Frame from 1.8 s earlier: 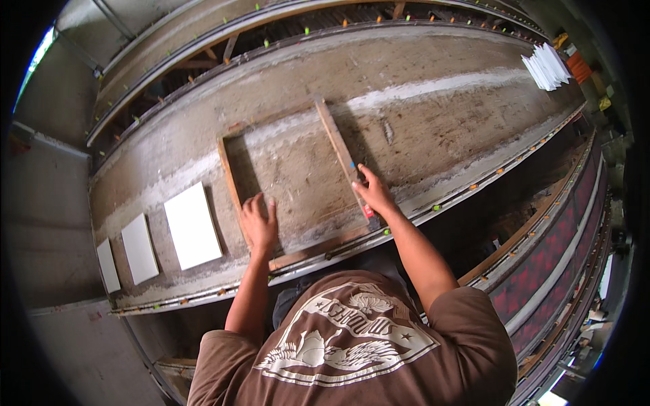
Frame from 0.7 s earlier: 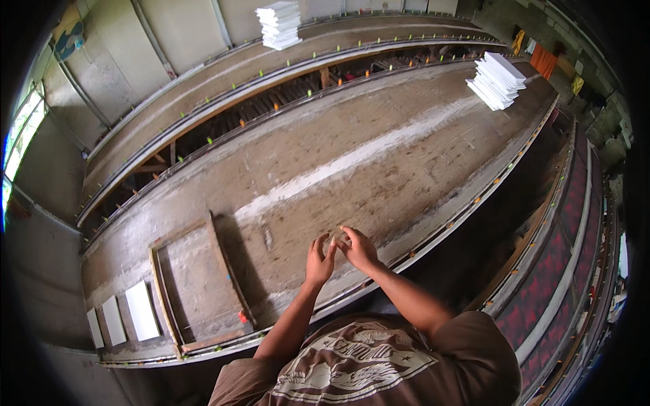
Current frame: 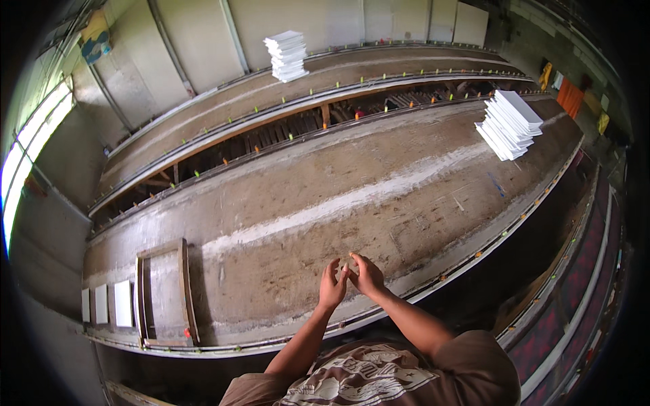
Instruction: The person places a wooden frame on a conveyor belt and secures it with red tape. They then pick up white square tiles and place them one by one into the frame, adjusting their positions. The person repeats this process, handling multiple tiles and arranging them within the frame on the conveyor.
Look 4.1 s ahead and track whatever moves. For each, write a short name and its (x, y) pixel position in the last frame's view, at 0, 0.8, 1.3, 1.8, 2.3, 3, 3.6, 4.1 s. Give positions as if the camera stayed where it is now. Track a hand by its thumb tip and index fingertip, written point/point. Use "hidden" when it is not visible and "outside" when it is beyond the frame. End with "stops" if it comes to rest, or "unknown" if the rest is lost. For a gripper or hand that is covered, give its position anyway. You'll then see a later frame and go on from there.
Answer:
white square tile: (520, 108) (520, 108) (520, 108) (520, 108) (514, 109) (515, 108) (491, 114) (431, 184)
small stack of white tiles: (516, 114) (516, 114) (516, 114) (516, 114) (514, 115) (518, 113) (496, 116) (436, 184)
left hand: (348, 267)/(339, 259) (423, 227)/(410, 225) (466, 200)/(454, 195) (507, 138)/(498, 139) (510, 118)/(505, 124) (508, 118)/(502, 120) (482, 133)/(477, 131) (408, 214)/(411, 207)
right hand: (347, 268)/(354, 253) (419, 228)/(422, 214) (463, 201)/(467, 189) (516, 139)/(521, 135) (526, 122)/(530, 124) (528, 122)/(527, 124) (510, 139)/(509, 136) (449, 189)/(445, 186)

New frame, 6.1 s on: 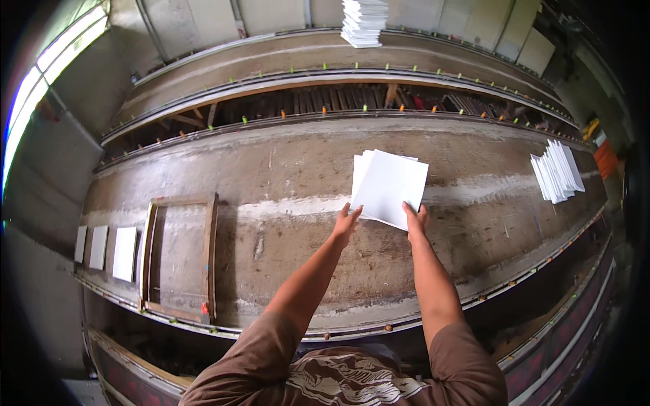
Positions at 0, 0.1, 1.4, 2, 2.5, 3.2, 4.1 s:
white square tile: (391, 189) (395, 188) (284, 215) (207, 235) (195, 243) (198, 248) (199, 251)
left hand: (364, 204)/(351, 200) (367, 204)/(354, 201) (244, 236)/(247, 230) (181, 259)/(177, 255) (164, 255)/(160, 249) (166, 260)/(156, 244) (168, 262)/(156, 243)
right hand: (406, 203)/(415, 204) (408, 203)/(416, 204) (321, 220)/(329, 211) (232, 235)/(241, 222) (212, 243)/(220, 231) (215, 249)/(221, 238) (215, 251)/(221, 241)

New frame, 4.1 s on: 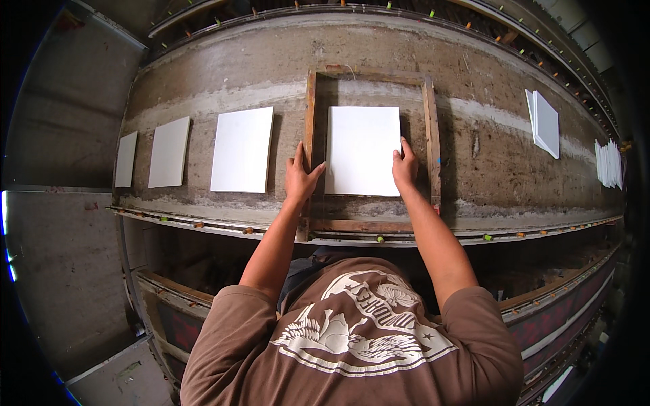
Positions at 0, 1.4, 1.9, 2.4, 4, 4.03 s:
left hand: (323, 167)/(299, 142) (321, 167)/(299, 142) (321, 165)/(298, 143) (317, 166)/(305, 149) (318, 180)/(319, 171) (318, 180)/(319, 171)

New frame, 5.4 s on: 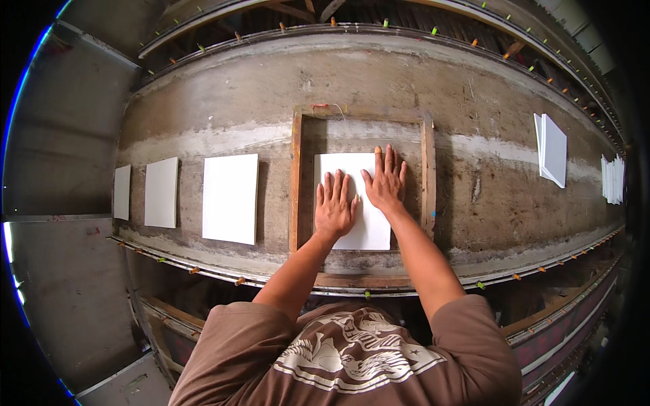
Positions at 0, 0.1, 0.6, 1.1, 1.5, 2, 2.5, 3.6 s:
left hand: (357, 198)/(345, 175) (356, 199)/(344, 175) (356, 198)/(347, 174) (358, 197)/(349, 172) (355, 198)/(341, 176) (340, 196)/(336, 185) (338, 197)/(336, 184) (342, 199)/(341, 191)
right hand: (365, 171)/(380, 149) (362, 172)/(380, 148) (361, 179)/(378, 153) (363, 211)/(376, 188) (354, 183)/(367, 157) (328, 174)/(338, 145) (329, 173)/(343, 143) (353, 210)/(371, 182)

